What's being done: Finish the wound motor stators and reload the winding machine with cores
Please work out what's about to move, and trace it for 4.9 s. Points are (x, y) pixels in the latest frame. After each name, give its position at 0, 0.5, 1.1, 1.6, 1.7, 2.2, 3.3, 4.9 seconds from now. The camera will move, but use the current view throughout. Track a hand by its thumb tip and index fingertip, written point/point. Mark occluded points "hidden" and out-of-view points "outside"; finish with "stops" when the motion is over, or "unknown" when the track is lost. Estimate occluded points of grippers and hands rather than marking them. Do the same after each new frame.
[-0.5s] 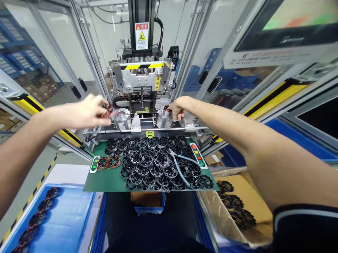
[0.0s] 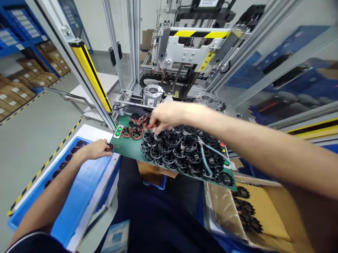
copper-wound stator: (108, 148) (123, 145) (124, 139) stops
copper-wound stator: (148, 124) (132, 145) hidden hidden hidden hidden (136, 144) (136, 144)
unwound steel stator core: hidden hidden (156, 142) (180, 135) (189, 143) (196, 157) (134, 150) (154, 168)
unwound steel stator core: hidden hidden (192, 145) (226, 138) (235, 145) (228, 154) (218, 90) (210, 99)
left hand: (111, 153)/(106, 155) (124, 150)/(121, 149) (161, 146)/(164, 137) (184, 145)/(177, 145) (191, 154)/(184, 153) (194, 170)/(189, 167) (133, 150)/(133, 145) (151, 179)/(150, 146)
right hand: (143, 138)/(142, 132) (137, 149)/(135, 146) (184, 152)/(183, 134) (232, 149)/(216, 127) (250, 154)/(219, 129) (237, 148)/(207, 131) (208, 97)/(215, 89) (155, 174)/(143, 161)

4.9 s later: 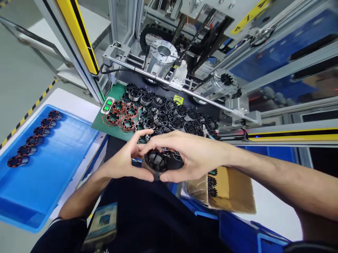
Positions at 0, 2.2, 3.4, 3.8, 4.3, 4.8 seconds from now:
copper-wound stator: (113, 118) (113, 118) (99, 114) (96, 144) (136, 180) (137, 191)
unwound steel stator core: (155, 162) (166, 46) (166, 46) (166, 46) hidden hidden
left hand: (151, 176)/(149, 130) (97, 110)/(93, 110) (105, 113)/(95, 108) (99, 142)/(93, 130) (141, 187)/(142, 161) (146, 201)/(146, 178)
right hand: (158, 173)/(142, 154) outside/(166, 23) (219, 155)/(210, 147) (219, 155)/(210, 146) unknown

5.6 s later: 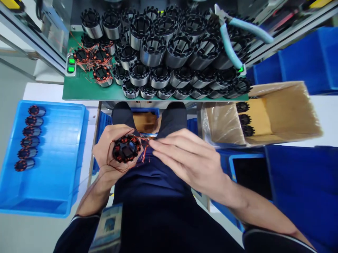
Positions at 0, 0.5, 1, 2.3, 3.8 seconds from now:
copper-wound stator: (127, 148) (124, 136) hidden (143, 145) (143, 147)
left hand: (139, 145)/(130, 132) (153, 145)/(138, 127) unknown
right hand: (159, 154)/(150, 144) (173, 135)/(169, 144) (157, 132)/(157, 132) (156, 127)/(156, 135) (164, 146)/(155, 135)

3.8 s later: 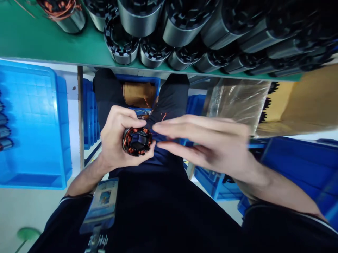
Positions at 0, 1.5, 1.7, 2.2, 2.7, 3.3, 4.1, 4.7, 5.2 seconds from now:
copper-wound stator: (137, 140) (155, 134) (154, 146) (151, 151) (147, 157) (79, 142) (65, 18) stops
copper-wound stator: (63, 11) (63, 11) (63, 11) (63, 11) (63, 11) (61, 9) (140, 144) (127, 138) (121, 138)
left hand: (153, 142)/(144, 125) (145, 163)/(143, 143) (167, 156)/(167, 142) (163, 150)/(170, 155) (158, 145)/(147, 120) (68, 144)/(90, 130) (91, 57)/outside (162, 166)/(126, 90) (153, 163)/(121, 93)
right hand: (167, 147)/(156, 136) (163, 141)/(172, 145) (163, 151)/(179, 157) (177, 162)/(179, 162) (182, 148)/(183, 157) (65, 11)/(74, 23) (143, 154)/(145, 148) (144, 148)/(118, 127) (169, 155)/(159, 156)

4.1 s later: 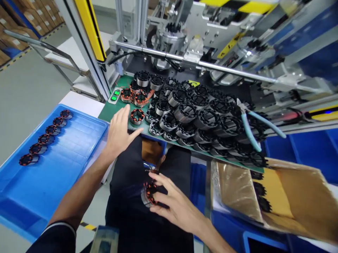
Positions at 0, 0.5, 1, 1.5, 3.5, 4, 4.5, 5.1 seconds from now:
copper-wound stator: (150, 194) (163, 176) (161, 175) (163, 167) hidden (166, 169) (163, 166) (164, 184)
left hand: (140, 127)/(128, 105) (175, 211)/(162, 151) (170, 203)/(158, 151) (172, 186)/(161, 158) unknown
right hand: (151, 207)/(154, 201) (164, 189)/(157, 168) (181, 199)/(174, 198) unknown

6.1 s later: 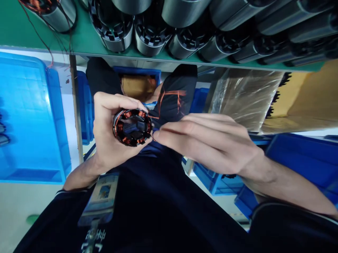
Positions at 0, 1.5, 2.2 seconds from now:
copper-wound stator: (133, 127) (145, 127) (156, 136)
left hand: (176, 141)/(152, 110) (155, 130)/(150, 117) (149, 172)/(147, 138)

